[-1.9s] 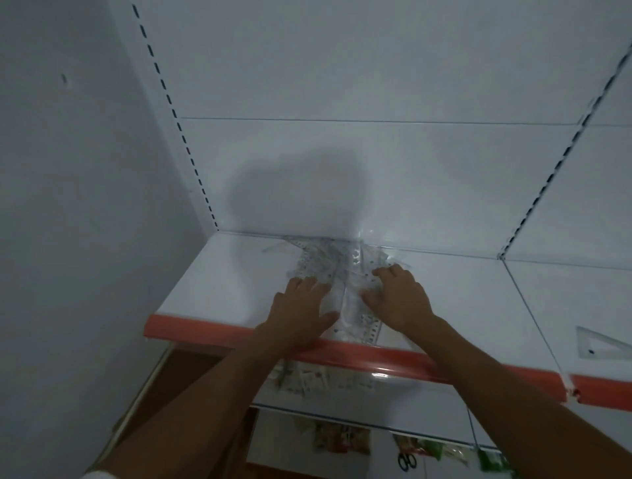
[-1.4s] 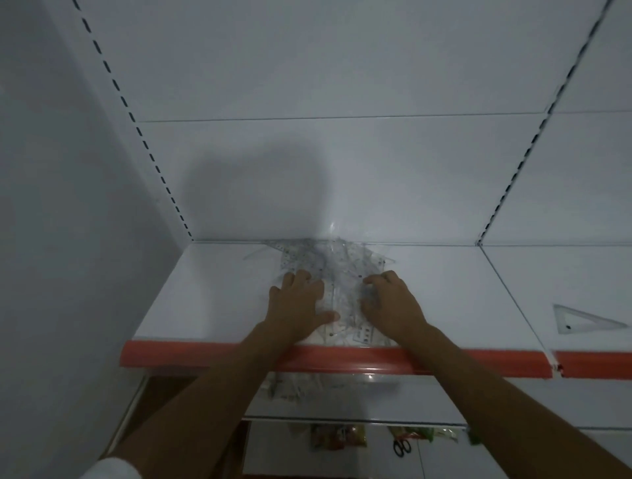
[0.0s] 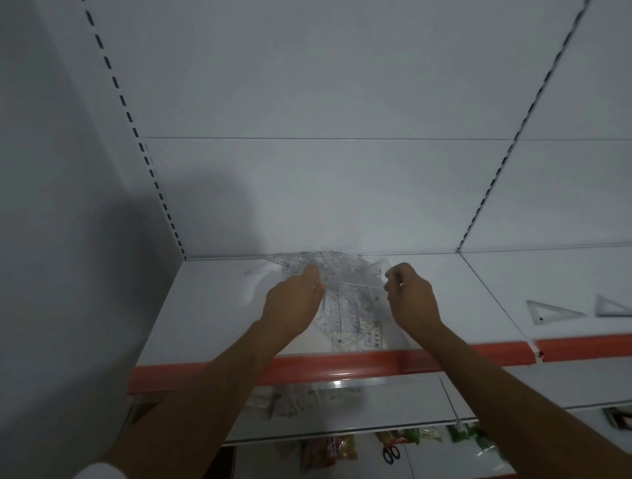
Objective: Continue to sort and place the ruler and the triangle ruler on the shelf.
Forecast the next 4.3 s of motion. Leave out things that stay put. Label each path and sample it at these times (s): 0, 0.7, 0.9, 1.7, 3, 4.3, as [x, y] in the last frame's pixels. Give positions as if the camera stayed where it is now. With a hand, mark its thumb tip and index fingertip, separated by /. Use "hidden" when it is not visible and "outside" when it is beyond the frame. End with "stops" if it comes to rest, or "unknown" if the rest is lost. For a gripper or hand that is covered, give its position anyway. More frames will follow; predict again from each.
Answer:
clear long 30-60 triangle ruler: [373, 274] [554, 333] outside outside [544, 311] [557, 316]
clear straight ruler: [341, 284] [547, 346] outside outside [554, 310] [581, 306]
left hand: [322, 280]/[313, 282] [549, 354]/[524, 338] outside/[623, 364] outside [544, 310]/[536, 308] [587, 313]/[564, 298]
right hand: [392, 274]/[389, 277] [616, 352]/[599, 343] outside outside [604, 312]/[594, 307] [594, 308]/[584, 284]

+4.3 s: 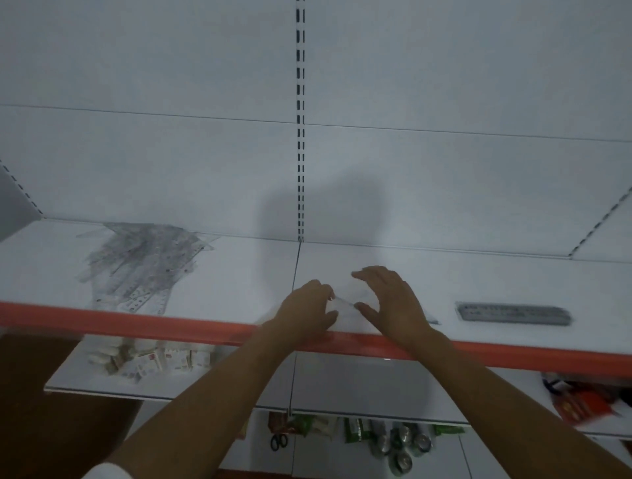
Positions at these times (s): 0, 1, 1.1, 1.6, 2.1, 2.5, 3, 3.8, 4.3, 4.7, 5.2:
clear straight ruler: [342, 300] [580, 343] [576, 338] [535, 313] [531, 313] [527, 313] [526, 312] [525, 313] [512, 315] hidden hidden
left hand: [339, 307]/[333, 291] [529, 341]/[523, 315] [523, 335]/[517, 311] [493, 319]/[485, 302] [482, 318]/[475, 301] [482, 315]/[475, 295] [468, 314]/[467, 304] [464, 307]/[465, 304] [460, 305]/[441, 286] [199, 379]/[176, 351] outside
right hand: [357, 304]/[355, 279] outside/[630, 338] [628, 363]/[622, 333] [573, 328]/[568, 307] [559, 326]/[553, 305] [554, 319]/[544, 301] [559, 325]/[539, 305] [559, 318]/[532, 301] [482, 278]/[476, 262] [197, 311]/[201, 290] outside

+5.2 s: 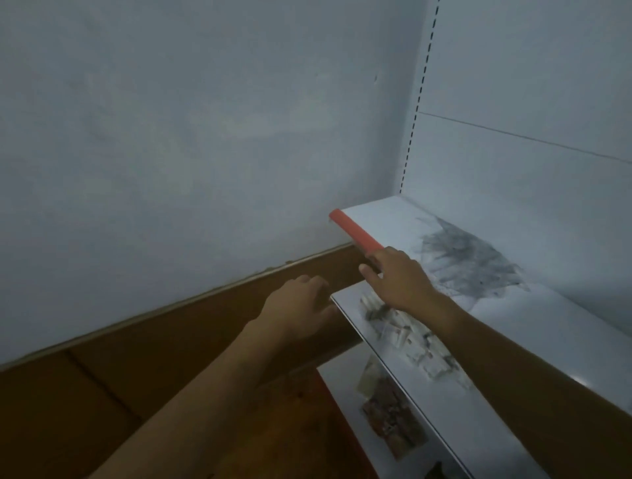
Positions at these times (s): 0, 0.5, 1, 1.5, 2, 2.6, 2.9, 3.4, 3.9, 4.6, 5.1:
clear long 30-60 triangle ruler: hidden hidden hidden hidden hidden [475, 261] [479, 268] [487, 272] [494, 265] [520, 284] [597, 439]
clear isosceles triangle ruler: hidden hidden hidden hidden hidden [433, 236] [427, 234] [428, 233] [429, 229] [469, 237] [584, 399]
left hand: [340, 301]/[329, 278] [325, 230]/[320, 217] [381, 222]/[382, 215] [436, 250]/[434, 230] [438, 251]/[439, 246] [426, 240]/[428, 237] [420, 230]/[424, 229] [417, 230]/[424, 230] [421, 226]/[424, 231] [463, 245]/[465, 237] [574, 426]/[573, 426]
right hand: [359, 263]/[366, 252] [338, 211]/[343, 207] [399, 220]/[408, 220] [468, 270]/[493, 275] [472, 273]/[485, 279] [473, 273]/[477, 278] [475, 276]/[495, 272] [477, 284]/[502, 272] [483, 277]/[502, 269] [503, 303]/[500, 289] [521, 432]/[624, 448]

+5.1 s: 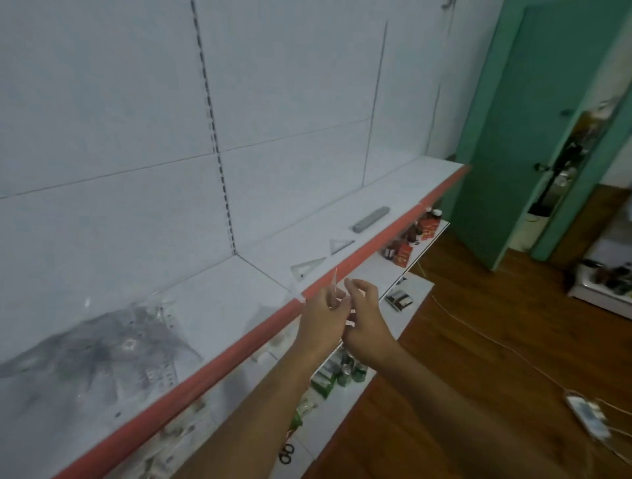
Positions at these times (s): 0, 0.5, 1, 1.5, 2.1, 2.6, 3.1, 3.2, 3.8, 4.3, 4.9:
clear long 30-60 triangle ruler: [341, 289] [466, 286] [474, 255] [410, 222] [323, 251] [307, 264] [309, 263] stops
clear isosceles triangle ruler: [331, 284] [470, 285] [464, 244] [393, 210] [325, 239] [307, 244] [320, 237] [322, 237] [322, 237] [331, 236] [357, 212]
left hand: [348, 294]/[346, 295] [472, 291]/[468, 296] [464, 252]/[461, 256] [388, 220]/[387, 229] [307, 259]/[299, 266] [293, 262]/[285, 268] [303, 258]/[293, 267] [304, 261]/[297, 268] [302, 263]/[296, 270] [314, 258]/[302, 266] [343, 234]/[335, 227]
right hand: [340, 327]/[343, 280] [453, 322]/[453, 284] [483, 269]/[475, 257] [422, 229]/[415, 225] [335, 245]/[329, 245] [315, 264]/[309, 266] [315, 258]/[306, 264] [314, 258]/[306, 264] [314, 259]/[309, 264] [316, 261]/[303, 255] [344, 219]/[343, 223]

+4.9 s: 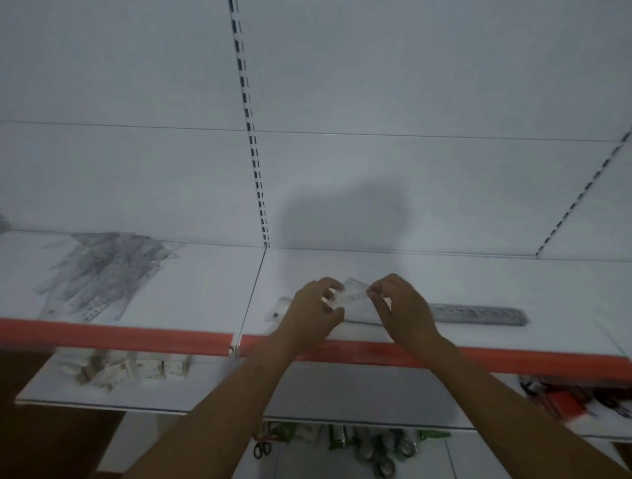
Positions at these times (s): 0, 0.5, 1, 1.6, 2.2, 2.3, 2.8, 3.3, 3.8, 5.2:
clear isosceles triangle ruler: [351, 292] [373, 311] [367, 313] [365, 312] stops
left hand: [343, 308]/[343, 291] [353, 307]/[356, 306] [357, 312]/[352, 305] [352, 313]/[352, 302] [61, 378]/[52, 375] outside outside outside outside [50, 285]/[56, 283]
right hand: [371, 288]/[369, 292] [383, 326]/[385, 303] [383, 324]/[383, 321] [379, 322]/[373, 315] [92, 339]/[96, 326] outside/[18, 337] outside outside [18, 250]/[47, 235] [116, 283]/[125, 283]

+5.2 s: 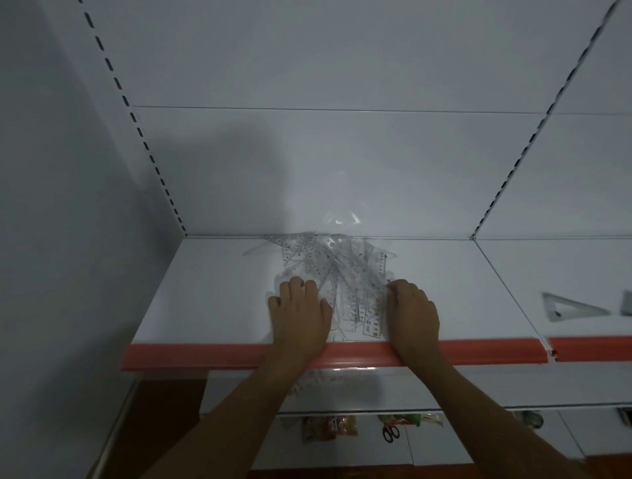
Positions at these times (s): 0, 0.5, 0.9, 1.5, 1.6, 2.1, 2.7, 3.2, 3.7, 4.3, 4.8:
clear straight ruler: hidden hidden [317, 284] [299, 283] [299, 282] [421, 279] outside outside outside [582, 340] [589, 363]
clear long 30-60 triangle ruler: hidden [361, 278] [354, 285] [369, 281] [369, 281] [478, 269] outside outside outside [609, 308] [583, 307]
left hand: [322, 299]/[311, 295] [334, 299]/[325, 297] [316, 278]/[315, 296] [282, 278]/[290, 280] [280, 276]/[286, 275] [393, 238]/[396, 241] outside outside outside [572, 295]/[560, 293] [584, 316]/[563, 306]
right hand: [393, 291]/[391, 290] [377, 301]/[381, 302] [362, 316]/[359, 319] [380, 292]/[382, 299] [381, 291]/[383, 293] [462, 283]/[476, 271] outside outside outside [630, 314]/[616, 308] [605, 317]/[589, 313]

